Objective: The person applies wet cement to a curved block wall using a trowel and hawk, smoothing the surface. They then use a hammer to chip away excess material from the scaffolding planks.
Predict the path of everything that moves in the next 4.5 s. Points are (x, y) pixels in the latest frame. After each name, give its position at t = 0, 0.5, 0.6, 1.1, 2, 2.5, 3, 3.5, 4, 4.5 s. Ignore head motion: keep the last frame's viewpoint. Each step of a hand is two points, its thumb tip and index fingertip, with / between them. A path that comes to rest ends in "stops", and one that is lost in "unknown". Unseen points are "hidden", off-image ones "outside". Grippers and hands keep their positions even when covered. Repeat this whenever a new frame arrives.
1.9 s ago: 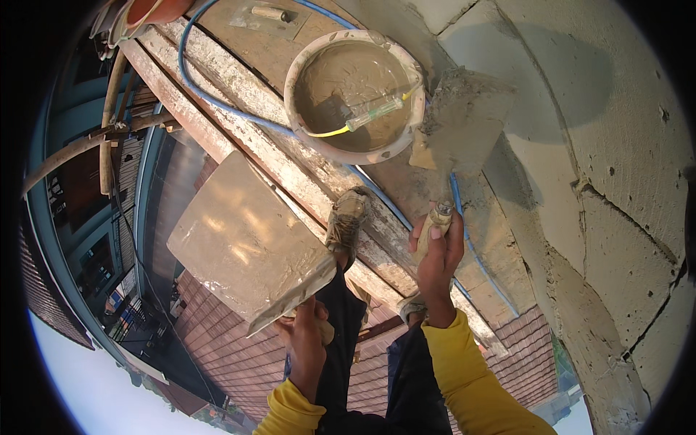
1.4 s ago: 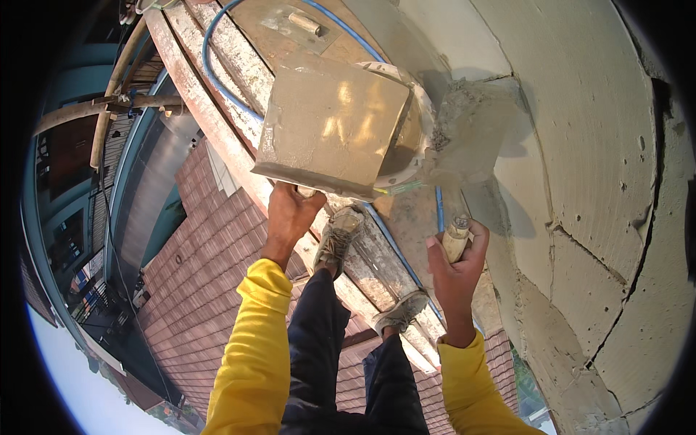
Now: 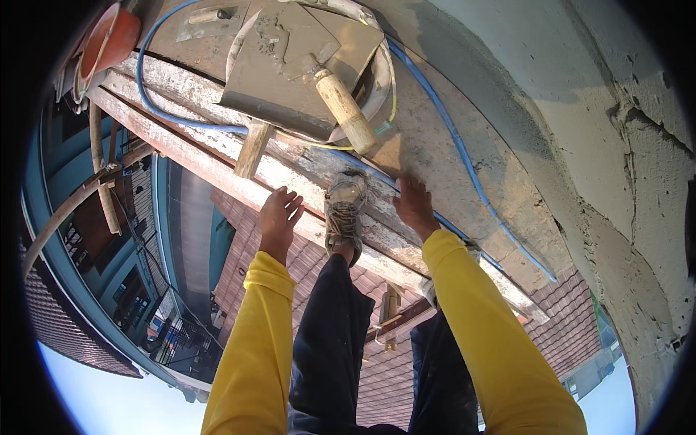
blue hose: (217, 127) (217, 127) (274, 150) (229, 156) (138, 80) hidden hidden hidden hidden (635, 408)
left hand: (286, 186)/(291, 185) (283, 204)/(287, 200) (283, 208)/(287, 205) (264, 198)/(296, 192) unknown
right hand: (395, 194)/(401, 181) (389, 199)/(397, 186) (392, 216)/(400, 205) (483, 336)/(496, 341) (531, 361)/(533, 359) (584, 431)/(574, 430) outside outside outside outside

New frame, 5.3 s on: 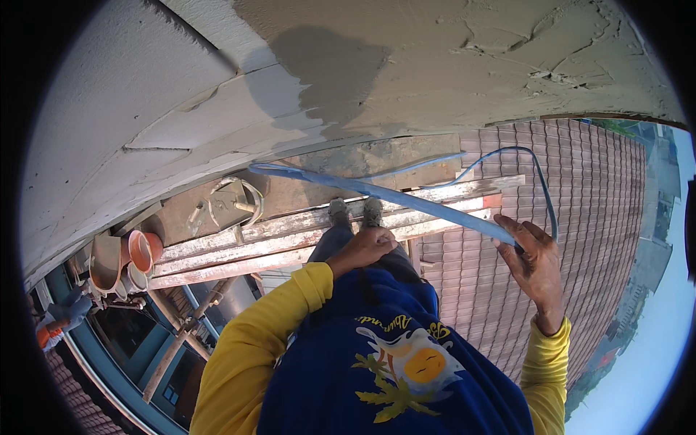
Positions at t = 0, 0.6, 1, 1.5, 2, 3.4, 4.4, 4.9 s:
blue hose: (381, 192) (436, 187) (492, 250) (530, 266) (511, 206) (501, 200) (552, 283) (515, 258)
left hand: (394, 246)/(390, 241) (367, 198)/(347, 156) (406, 202)/(407, 194) (438, 213)/(434, 206) (491, 214)/(482, 204) (476, 224)/(474, 214) (533, 233)/(534, 225) (353, 175)/(347, 172)
right hand: (499, 241)/(500, 214) (602, 301)/(611, 292) (634, 319)/(645, 313) (647, 310)/(648, 307) (553, 219)/(560, 215) (515, 200)/(507, 203) (553, 286)/(545, 289) (484, 302)/(484, 304)

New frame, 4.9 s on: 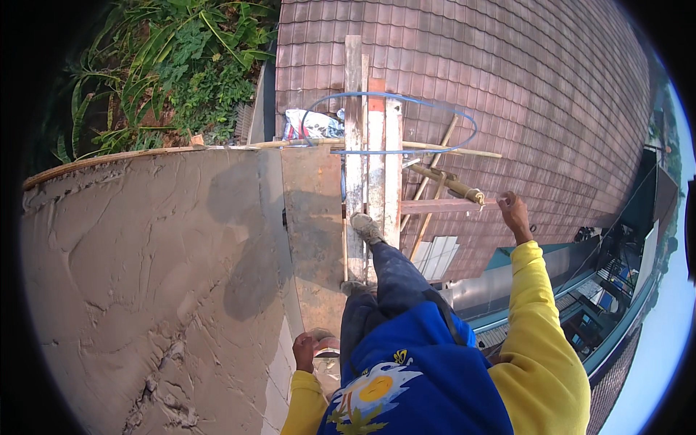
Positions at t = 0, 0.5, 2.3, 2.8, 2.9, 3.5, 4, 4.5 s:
left hand: (309, 335)/(308, 331) (320, 348)/(317, 342) (413, 375)/(415, 373) (405, 396)/(407, 390) (408, 391)/(411, 386) (383, 396)/(387, 391) (388, 415)/(389, 411) (386, 419)/(388, 416)
right hand: (501, 201)/(505, 195) (435, 234)/(439, 236) (318, 329)/(320, 325) (316, 379)/(315, 376) (317, 377)/(317, 374) outside outside outside

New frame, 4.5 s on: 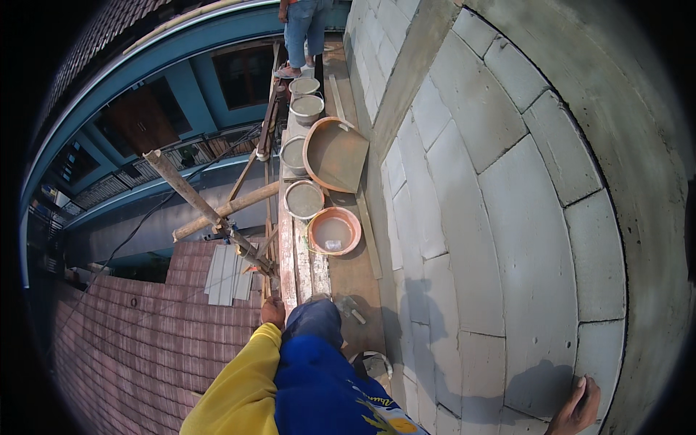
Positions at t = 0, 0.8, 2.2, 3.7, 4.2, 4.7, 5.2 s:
white plastic bucket with wire handle: hidden hidden hidden (377, 166) (382, 186) (387, 193) (368, 196)
claw hammer with orange and black handle: hidden hidden hidden (350, 146) (356, 166) (362, 114) (412, 167)
crumpled dark plastic bag: hidden hidden hidden (363, 139) (372, 151) (375, 170) (362, 181)
left hand: (282, 301)/(278, 298) (393, 175)/(386, 155) (496, 89)/(493, 72) (340, 127)/(378, 145) (348, 135)/(381, 154) (350, 143)/(380, 161) (344, 146)/(372, 163)

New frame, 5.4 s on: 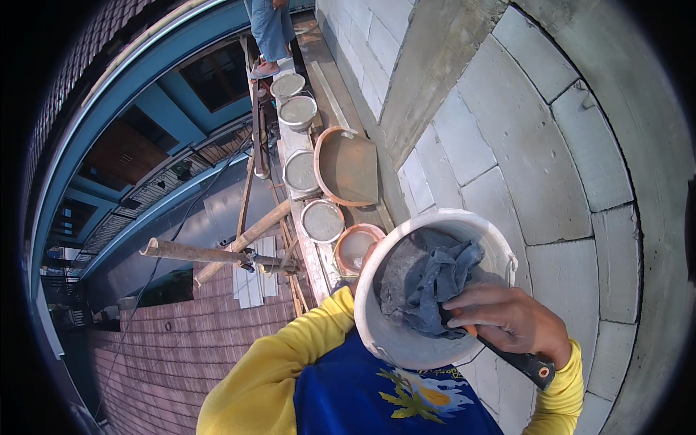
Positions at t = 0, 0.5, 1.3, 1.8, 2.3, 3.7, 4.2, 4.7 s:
white plastic bucket with wire handle: (435, 288) (444, 289) (432, 288) (429, 290) (421, 286) (431, 253) (528, 0) hidden
claw hammer with orange and black handle: (484, 335) (500, 338) (487, 332) (483, 338) (475, 333) (528, 310) (649, 278) (644, 332)
crumpled dark plastic bag: (430, 283) (431, 288) (429, 284) (425, 285) (421, 279) (425, 243) outside hidden
small bunch of nails: hidden hidden (463, 271) (477, 281) (538, 264) hidden hidden hidden
left hand: (388, 239)/(419, 249) (390, 238)/(417, 247) (395, 237)/(425, 246) (395, 239)/(426, 248) (389, 240)/(421, 249) (394, 224)/(433, 229) outside unknown
right hand: (479, 326)/(458, 317) (454, 284)/(450, 273) (483, 284)/(477, 270) (496, 288)/(490, 278) (554, 250)/(535, 275) (491, 370)/(509, 369) (569, 327)/(564, 332) (579, 347)/(571, 350)

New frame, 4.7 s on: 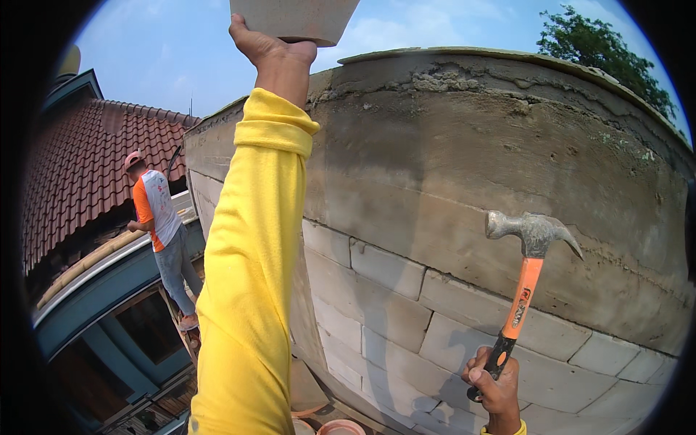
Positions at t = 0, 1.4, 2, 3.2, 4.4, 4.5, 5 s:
white plastic bucket with wire handle: (294, 18) (392, 26) hidden hidden hidden hidden hidden
claw hammer with orange and black handle: (523, 299) (597, 375) (464, 408) outside outside outside outside
left hand: (243, 19)/(264, 9) (386, 27)/(346, 34) (449, 421)/(467, 434) outside outside outside outside
right hand: (469, 372)/(475, 377) (527, 395)/(525, 401) outside outside outside outside outside

